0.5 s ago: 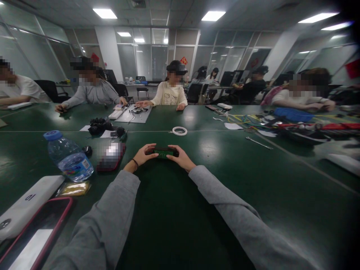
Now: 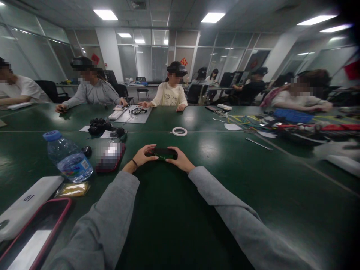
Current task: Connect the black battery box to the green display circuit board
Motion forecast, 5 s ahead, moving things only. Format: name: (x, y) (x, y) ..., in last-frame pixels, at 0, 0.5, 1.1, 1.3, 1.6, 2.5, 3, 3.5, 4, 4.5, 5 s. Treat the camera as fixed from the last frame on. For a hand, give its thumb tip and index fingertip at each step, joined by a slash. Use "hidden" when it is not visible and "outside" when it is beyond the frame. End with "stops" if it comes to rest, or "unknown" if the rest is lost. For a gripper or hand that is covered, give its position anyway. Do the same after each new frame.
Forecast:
black battery box: (162, 152) (162, 155) (162, 152) (163, 152) (163, 153) (179, 141) (175, 146) (172, 149) (173, 150) (171, 150) (167, 155)
right hand: (167, 160)/(168, 148) (167, 161)/(167, 151) (167, 159)/(169, 147) (166, 157)/(168, 150) (165, 161)/(167, 151) (178, 147)/(185, 139) (175, 150)/(180, 143) (171, 152)/(176, 146) (173, 151)/(177, 146) (172, 152)/(176, 146) (174, 149)/(173, 148)

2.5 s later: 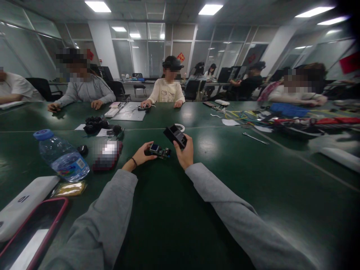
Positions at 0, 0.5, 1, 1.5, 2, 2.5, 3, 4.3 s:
black battery box: (175, 137) (173, 143) (169, 145) (170, 146) (169, 146) (164, 152) stops
left hand: (156, 158)/(154, 142) (153, 152)/(153, 142) (152, 150)/(150, 142) (152, 150)/(153, 145) (152, 151)/(153, 146) (152, 151)/(153, 146) (152, 151)/(154, 146) (155, 147)/(155, 145)
right hand: (175, 143)/(182, 135) (172, 146)/(177, 140) (168, 148)/(173, 142) (170, 147)/(175, 142) (169, 148)/(173, 142) (171, 145)/(170, 144) (168, 150)/(166, 144) (169, 150)/(166, 145)

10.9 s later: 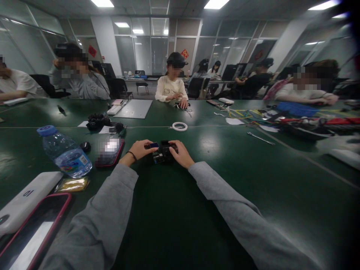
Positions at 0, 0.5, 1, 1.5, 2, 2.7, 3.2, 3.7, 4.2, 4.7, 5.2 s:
left hand: (156, 150)/(154, 145) (155, 148)/(154, 145) (156, 150)/(155, 145) (156, 150)/(156, 145) (155, 146)/(156, 145) (154, 146)/(155, 145) stops
right hand: (171, 148)/(169, 143) (171, 148)/(169, 143) (171, 148)/(169, 143) (171, 148)/(169, 143) (176, 143)/(177, 135) (164, 154)/(167, 139) (162, 158)/(163, 142) (161, 164)/(162, 145) stops

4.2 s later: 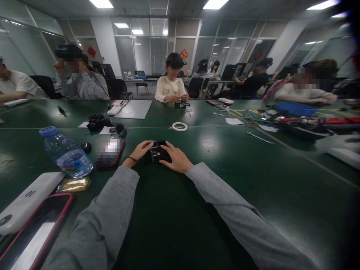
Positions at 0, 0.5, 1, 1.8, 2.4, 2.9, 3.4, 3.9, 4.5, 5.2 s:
right hand: (161, 162)/(161, 146) (161, 162)/(161, 146) (161, 162)/(161, 146) (161, 162)/(161, 146) (161, 162)/(163, 144) (161, 162)/(164, 142) (161, 162)/(165, 140) (161, 162)/(163, 143) (161, 162)/(163, 144) (166, 158)/(167, 145)

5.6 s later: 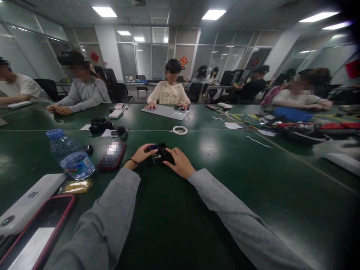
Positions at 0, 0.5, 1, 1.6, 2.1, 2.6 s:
right hand: (166, 162)/(167, 149) (165, 164)/(165, 150) (164, 165)/(165, 152) (169, 160)/(168, 151) (172, 156)/(170, 151) (179, 148)/(175, 148)

